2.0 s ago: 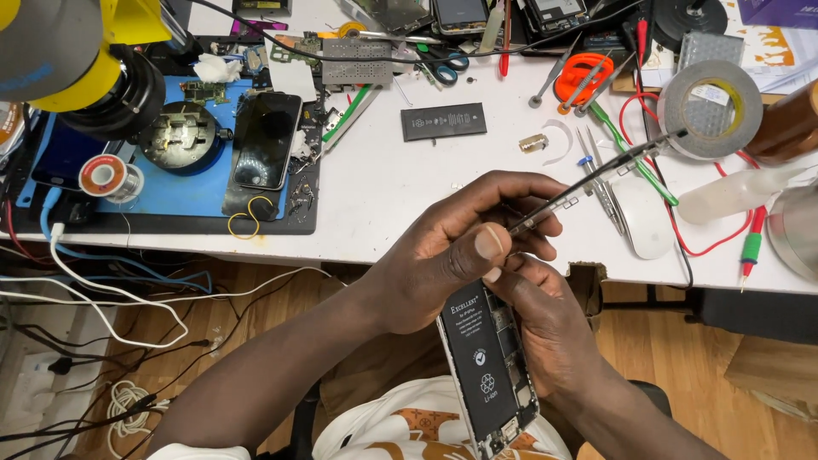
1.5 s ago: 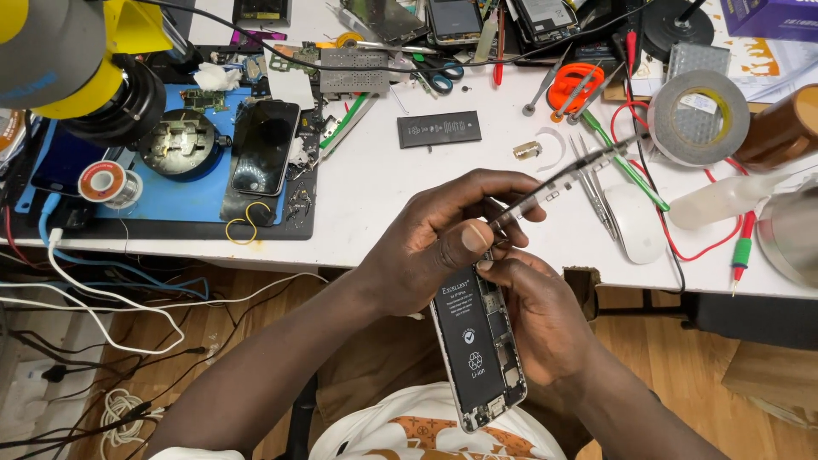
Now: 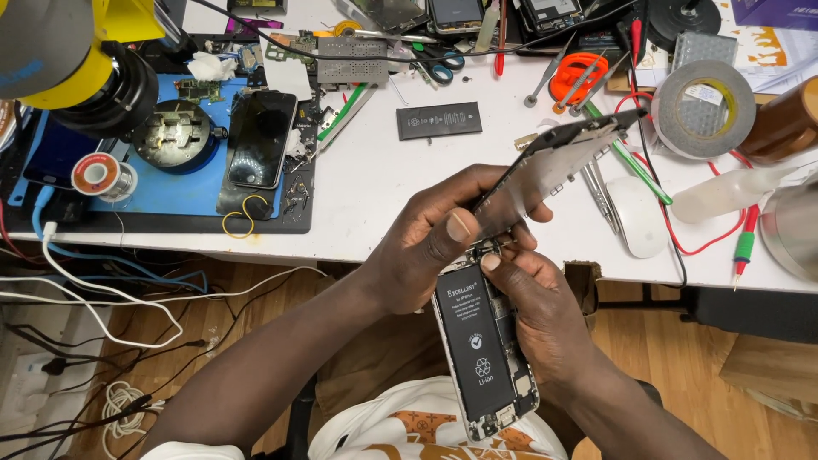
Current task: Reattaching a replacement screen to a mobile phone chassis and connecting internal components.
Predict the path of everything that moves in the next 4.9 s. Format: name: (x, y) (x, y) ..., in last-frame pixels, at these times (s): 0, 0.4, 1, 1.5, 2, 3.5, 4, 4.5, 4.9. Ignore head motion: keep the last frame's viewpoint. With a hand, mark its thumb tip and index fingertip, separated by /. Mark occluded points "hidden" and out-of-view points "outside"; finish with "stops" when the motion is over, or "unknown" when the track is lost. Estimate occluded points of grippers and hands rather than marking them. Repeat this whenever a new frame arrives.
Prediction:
black replacement phone screen: (550, 166) (549, 164) (556, 172) (558, 178) (561, 176) (561, 180) (550, 186) (550, 190) (557, 203)
left hand: (465, 221)/(534, 196) (469, 211)/(535, 180) (470, 216)/(536, 191) (476, 219)/(534, 191) (478, 218)/(536, 189) (498, 211)/(538, 190) (504, 255)/(537, 181) (491, 253)/(538, 185) (477, 259)/(540, 190)
right hand: (483, 253)/(470, 268) (504, 239)/(495, 233) (492, 259)/(493, 252) (492, 260)/(480, 250) (486, 255)/(498, 279) (493, 253)/(488, 253) (495, 252)/(482, 249) (499, 255)/(492, 249) (494, 250)/(488, 254)

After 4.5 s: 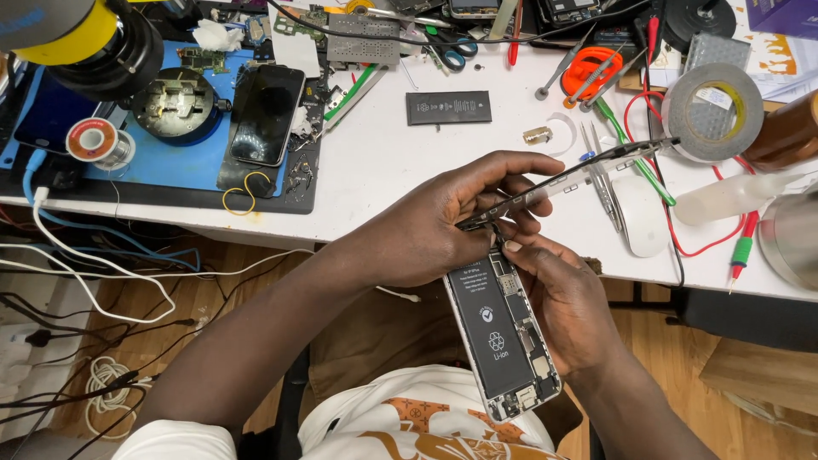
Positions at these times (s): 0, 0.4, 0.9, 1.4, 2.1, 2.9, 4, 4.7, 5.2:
open phone chassis with battery: (498, 326) (502, 329) (494, 334) (505, 340) (501, 331) (507, 330) stops
black replacement phone screen: (569, 179) (574, 193) (574, 199) (597, 227) (581, 195) (578, 188) (590, 207) (605, 208) (605, 201)
left hand: (503, 240)/(557, 174) (488, 246)/(558, 179) (519, 238)/(558, 181) (553, 265)/(563, 188) (523, 241)/(553, 181) (514, 245)/(549, 179) (514, 256)/(555, 186) (549, 253)/(565, 184) (532, 221)/(564, 182)
right hand: (507, 244)/(500, 238) (503, 239)/(496, 243) (499, 245)/(489, 250) (494, 245)/(473, 230) (510, 246)/(506, 221) (511, 253)/(517, 237) (506, 255)/(511, 241) (520, 237)/(497, 237) (529, 226)/(506, 215)

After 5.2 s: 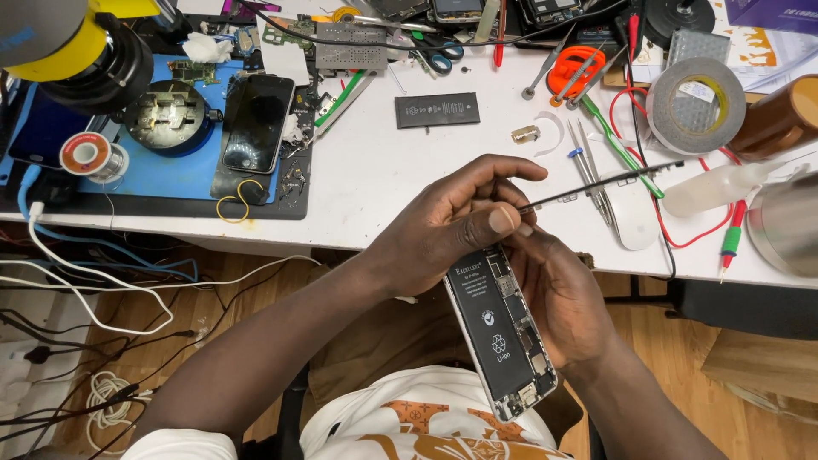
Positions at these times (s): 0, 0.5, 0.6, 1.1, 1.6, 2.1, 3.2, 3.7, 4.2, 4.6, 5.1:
open phone chassis with battery: (498, 328) (502, 327) (501, 327) (500, 330) (501, 327) (502, 331) (499, 327) (488, 317) (494, 322) (477, 304) (488, 319)
black replacement phone screen: (582, 192) (577, 172) (575, 172) (586, 193) (579, 182) (588, 200) (579, 229) (572, 249) (568, 250) (543, 214) (555, 262)
left hand: (510, 214)/(544, 176) (500, 197)/(540, 171) (497, 200)/(540, 170) (500, 218)/(545, 181) (500, 208)/(544, 181) (503, 221)/(550, 186) (506, 251)/(549, 193) (522, 266)/(548, 218) (495, 264)/(547, 213) (459, 238)/(525, 184) (479, 281)/(536, 205)
right hand: (514, 222)/(492, 211) (492, 242)/(485, 222) (490, 240)/(488, 227) (494, 237)/(480, 201) (497, 243)/(491, 222) (498, 234)/(490, 230) (495, 252)/(505, 257) (493, 244)/(490, 249) (504, 241)/(505, 250) (494, 239)/(482, 257) (497, 243)/(485, 223)

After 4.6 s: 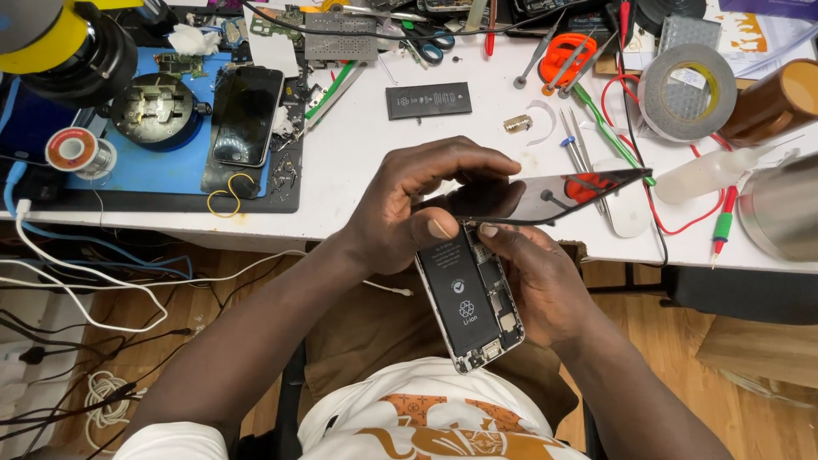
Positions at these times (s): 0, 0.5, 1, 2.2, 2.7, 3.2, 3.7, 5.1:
open phone chassis with battery: (468, 291) (479, 306) (456, 226) (498, 229) (480, 309) (471, 320) (426, 257) (386, 217)
black replacement phone screen: (530, 198) (543, 246) (435, 153) (527, 367) (573, 212) (568, 259) (419, 144) (392, 136)
left hand: (445, 222)/(513, 170) (467, 266)/(525, 191) (345, 230)/(420, 103) (446, 418)/(482, 229) (479, 240)/(533, 188) (499, 277)/(535, 213) (363, 191)/(425, 166) (354, 176)/(374, 140)
right hand: (485, 227)/(473, 246) (488, 231)/(476, 212) (508, 225)/(504, 189) (598, 227)/(582, 212) (489, 231)/(482, 237) (484, 243)/(474, 207) (420, 293)/(443, 203) (374, 232)/(389, 194)

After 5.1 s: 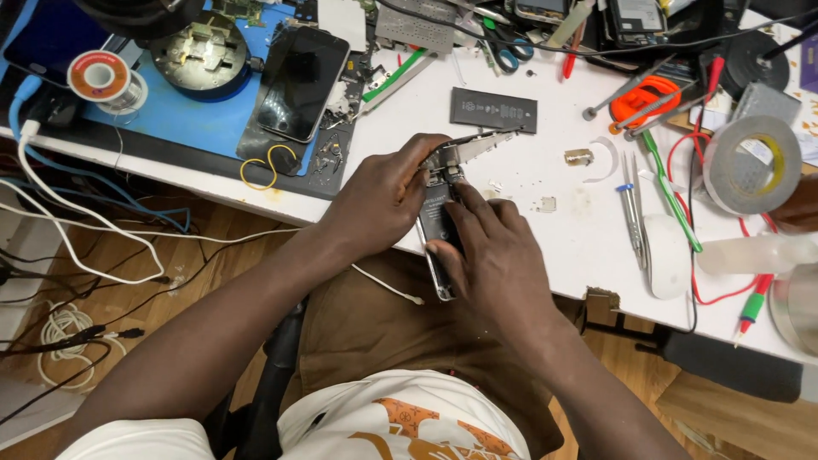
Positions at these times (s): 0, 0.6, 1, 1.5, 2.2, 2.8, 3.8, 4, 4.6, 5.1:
small metal connector cover plate: (547, 203) (547, 203) (547, 203) (551, 200) (550, 200) (547, 256) (462, 178) stops
left hand: (419, 178)/(453, 146) (434, 171)/(460, 140) (443, 164)/(465, 146) (431, 165)/(455, 145) (436, 164)/(459, 143) (441, 162)/(459, 141) (432, 162)/(445, 147) stops
right hand: (427, 243)/(447, 204) (429, 230)/(443, 187) (427, 229)/(447, 188) (559, 199)/(560, 183) (555, 206)/(557, 193) (528, 278)/(537, 259) (476, 180)/(462, 168) (477, 178)/(467, 169) (473, 182)/(468, 173) (467, 178)/(459, 173)

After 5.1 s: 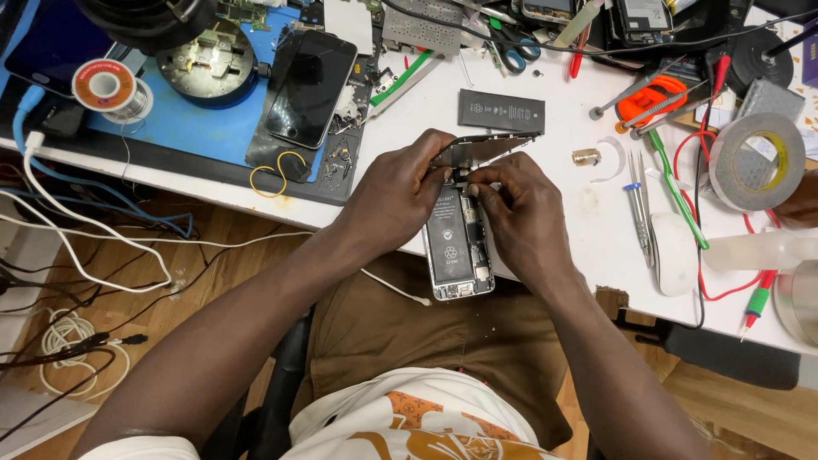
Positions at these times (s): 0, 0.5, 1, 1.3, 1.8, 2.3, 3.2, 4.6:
open phone chassis with battery: (458, 235) (461, 237) (476, 238) stops
black replacement phone screen: (483, 148) (484, 154) (485, 165) (484, 168) (485, 170) (488, 173) (488, 170) (493, 150)
left hand: (444, 172)/(458, 156) (446, 175)/(461, 150) (470, 204)/(475, 194) (471, 193)/(473, 188) (471, 182)/(456, 208) (473, 182)/(458, 206) (464, 205)/(469, 188) (476, 199)/(469, 196)
right hand: (477, 185)/(469, 180) (508, 155)/(503, 154) (514, 157)/(503, 154) (513, 164)/(503, 155) (516, 167)/(505, 158) (520, 169)/(507, 158) (517, 165)/(506, 152) (520, 155)/(526, 125)

